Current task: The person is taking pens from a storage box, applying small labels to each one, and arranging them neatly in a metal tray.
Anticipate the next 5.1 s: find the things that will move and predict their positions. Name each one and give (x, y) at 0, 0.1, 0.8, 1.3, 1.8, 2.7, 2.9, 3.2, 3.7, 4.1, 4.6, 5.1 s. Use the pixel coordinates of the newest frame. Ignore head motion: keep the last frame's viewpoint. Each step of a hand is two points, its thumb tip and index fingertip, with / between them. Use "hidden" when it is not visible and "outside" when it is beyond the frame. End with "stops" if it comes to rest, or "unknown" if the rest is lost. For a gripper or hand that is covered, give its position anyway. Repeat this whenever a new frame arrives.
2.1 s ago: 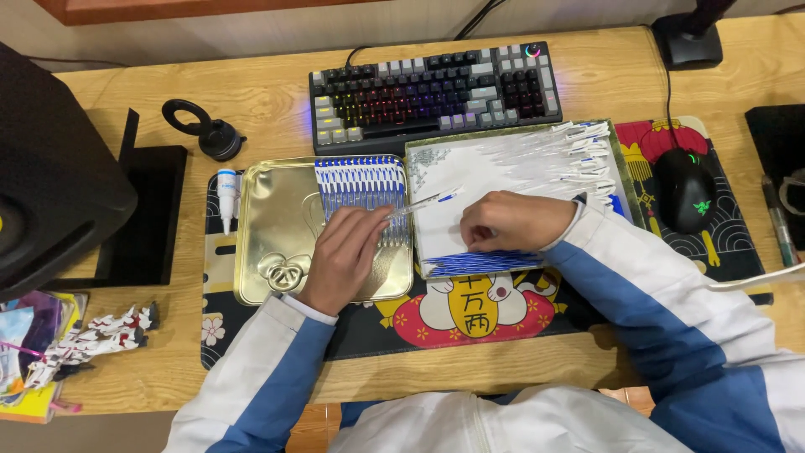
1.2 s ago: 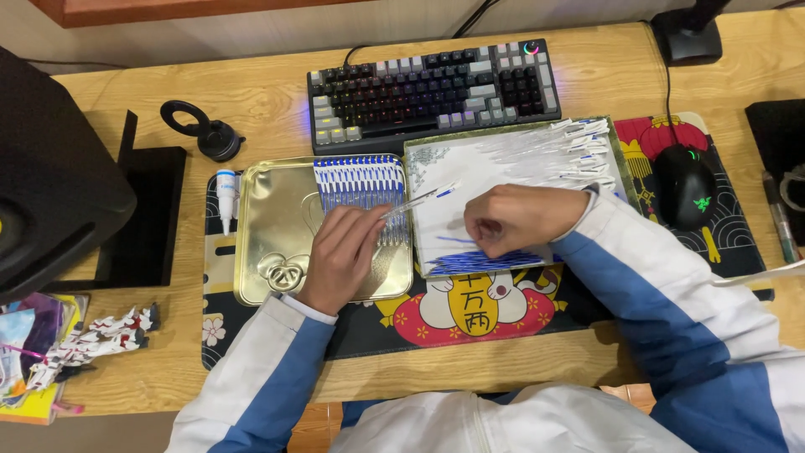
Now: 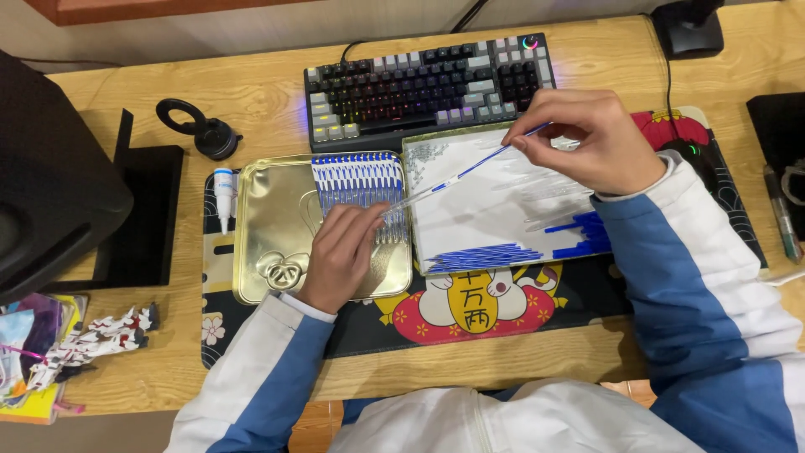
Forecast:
thin blue ink refill: (496, 152) (481, 163) hidden hidden hidden hidden hidden hidden hidden hidden hidden hidden
blue pen plunger: hidden hidden hidden hidden hidden hidden (593, 229) (566, 253) (548, 232) (528, 208) (502, 178) (484, 170)
right hand: (510, 143)/(506, 140) (498, 151)/(490, 147) (545, 234)/(538, 220) (561, 230)/(552, 218) (585, 243)/(578, 241) (598, 240)/(592, 233) (600, 239)/(590, 233) (582, 270)/(561, 257) outside outside/(765, 436) (504, 192)/(488, 158) (471, 180)/(459, 175)

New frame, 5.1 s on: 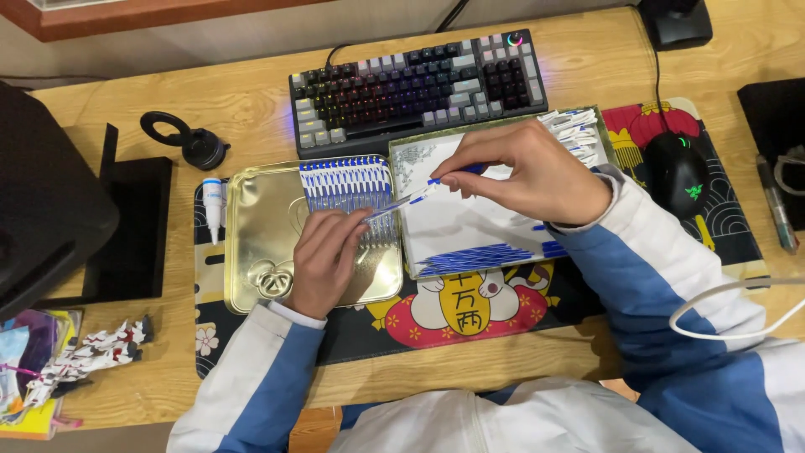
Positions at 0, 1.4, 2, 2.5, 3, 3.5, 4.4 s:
clear pen barrel with white clip: (390, 208) (388, 206) (388, 205) (386, 206) (391, 217) (386, 227) (397, 221)
blue pen plunger: (458, 174) (454, 175) (458, 171) (459, 172) (462, 194) (443, 219) hidden
right hand: (445, 185)/(433, 180) (437, 187)/(427, 178) (441, 186)/(431, 175) (442, 190)/(430, 176) (448, 207)/(429, 189) (455, 237)/(406, 223) (420, 221)/(408, 216)

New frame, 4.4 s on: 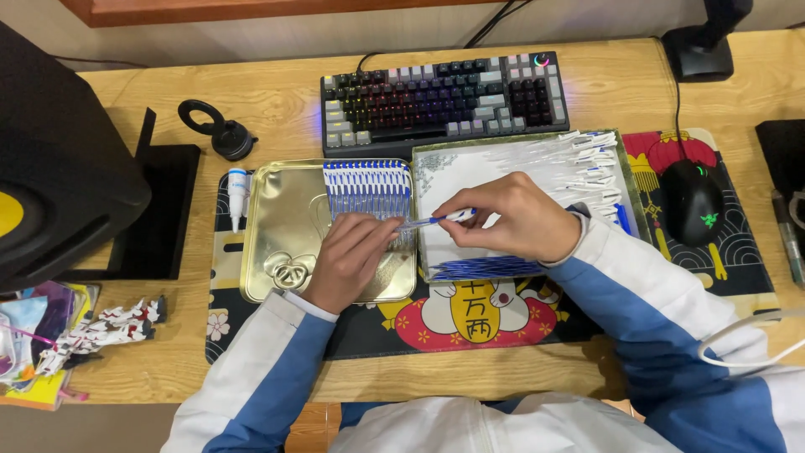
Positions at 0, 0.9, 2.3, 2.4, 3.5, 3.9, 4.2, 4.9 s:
clear pen barrel with white clip: (421, 223) (312, 192) (324, 204) stops
left hand: (392, 236)/(403, 219) (316, 209)/(305, 181) (322, 216)/(316, 195) (322, 217)/(315, 197) (328, 216)/(321, 189) (330, 214)/(319, 187) (330, 211)/(319, 187) (329, 207)/(320, 186)
right hand: (445, 224)/(435, 217) (506, 186)/(494, 242) (553, 178)/(575, 218) (551, 179)/(577, 217) (550, 186)/(567, 208) (548, 191)/(554, 198) (547, 193)/(551, 189) (549, 195)/(550, 186)

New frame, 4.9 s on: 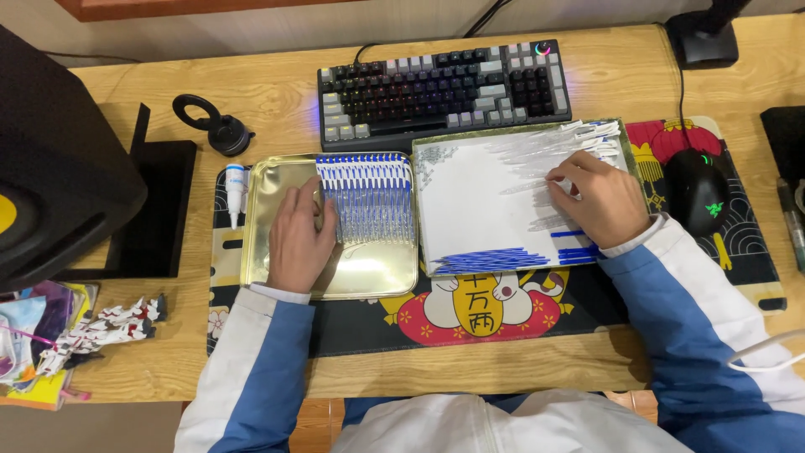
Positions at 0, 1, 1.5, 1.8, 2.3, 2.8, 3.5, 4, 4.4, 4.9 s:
clear pen barrel with white clip: hidden hidden hidden hidden (530, 228) (442, 238) (418, 209) (423, 207) (423, 205) (426, 199)
left hand: (329, 201)/(318, 180) (326, 200)/(318, 178) (326, 199)/(319, 178) (320, 199)/(320, 179) (370, 217)/(384, 197) (419, 247)/(429, 234) (393, 228)/(399, 214) stops
right hand: (551, 185)/(553, 177) (541, 202)/(542, 193) (550, 205)/(552, 198) (552, 204)/(552, 196) (511, 228)/(502, 217) (439, 237)/(427, 236) (447, 204)/(438, 173) (443, 214)/(438, 194) (444, 221)/(436, 208) (450, 208)/(446, 202)

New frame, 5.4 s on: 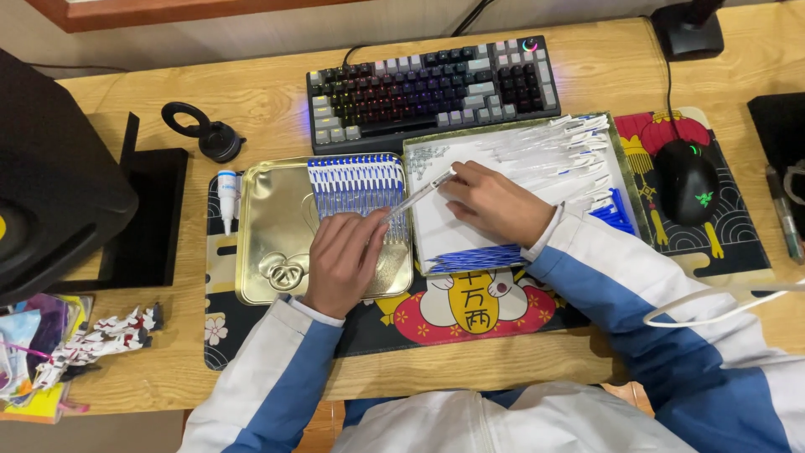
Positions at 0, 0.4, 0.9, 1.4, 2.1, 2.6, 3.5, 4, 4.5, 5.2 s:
clear pen barrel with white clip: (414, 199) (401, 192) (385, 181) (382, 179) (387, 183) (390, 184) (393, 187) (396, 186) (399, 187) (401, 192)
left hand: (384, 225)/(387, 209) (375, 222)/(379, 205) (361, 217)/(361, 202) (358, 213)/(360, 197) (361, 215)/(364, 199) (364, 216)/(367, 202) (367, 217)/(370, 204) (369, 218)/(371, 204) (371, 219)/(373, 205) (375, 222)/(377, 206)
right hand: (449, 203)/(446, 195) (464, 163)/(464, 163) (508, 123)/(498, 117) (479, 175)/(479, 170) (505, 162)/(500, 159) (503, 155)/(501, 157) (506, 155)/(507, 149) (508, 149)/(507, 148) (508, 151)/(508, 150) (486, 150)/(488, 144)

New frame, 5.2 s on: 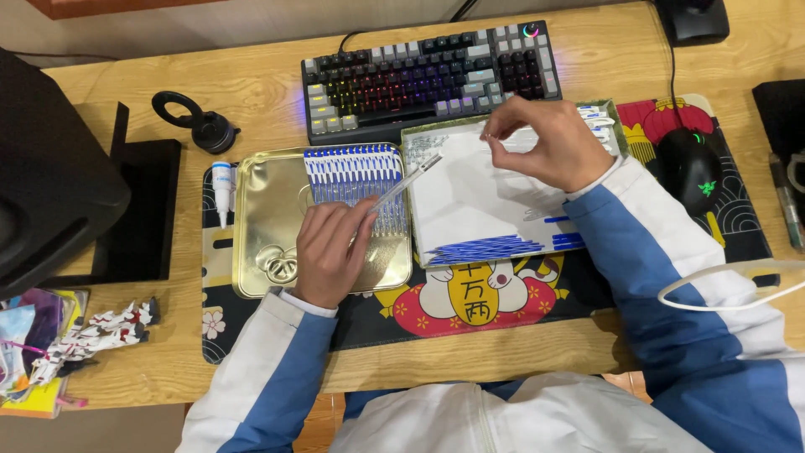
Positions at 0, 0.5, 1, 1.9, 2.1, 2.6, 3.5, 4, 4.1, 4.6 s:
clear pen barrel with white clip: (400, 185) (413, 194) (413, 191) (413, 193) (411, 189) (396, 199) (400, 205) (396, 193) (394, 193) (401, 196)
small metal spring: (487, 137) (456, 170) (454, 167) hidden hidden hidden hidden hidden hidden hidden
thin blue ink refill: hidden hidden hidden hidden hidden hidden (484, 221) (525, 146) (514, 139) (499, 139)
right hand: (487, 141)/(489, 135) (470, 161)/(460, 159) (465, 164)/(455, 158) (460, 168)/(453, 160) (455, 180)/(444, 150) (466, 242)/(456, 234) (461, 229)/(458, 220) (482, 161)/(470, 156) (484, 157)/(467, 161) (475, 159)/(456, 165)

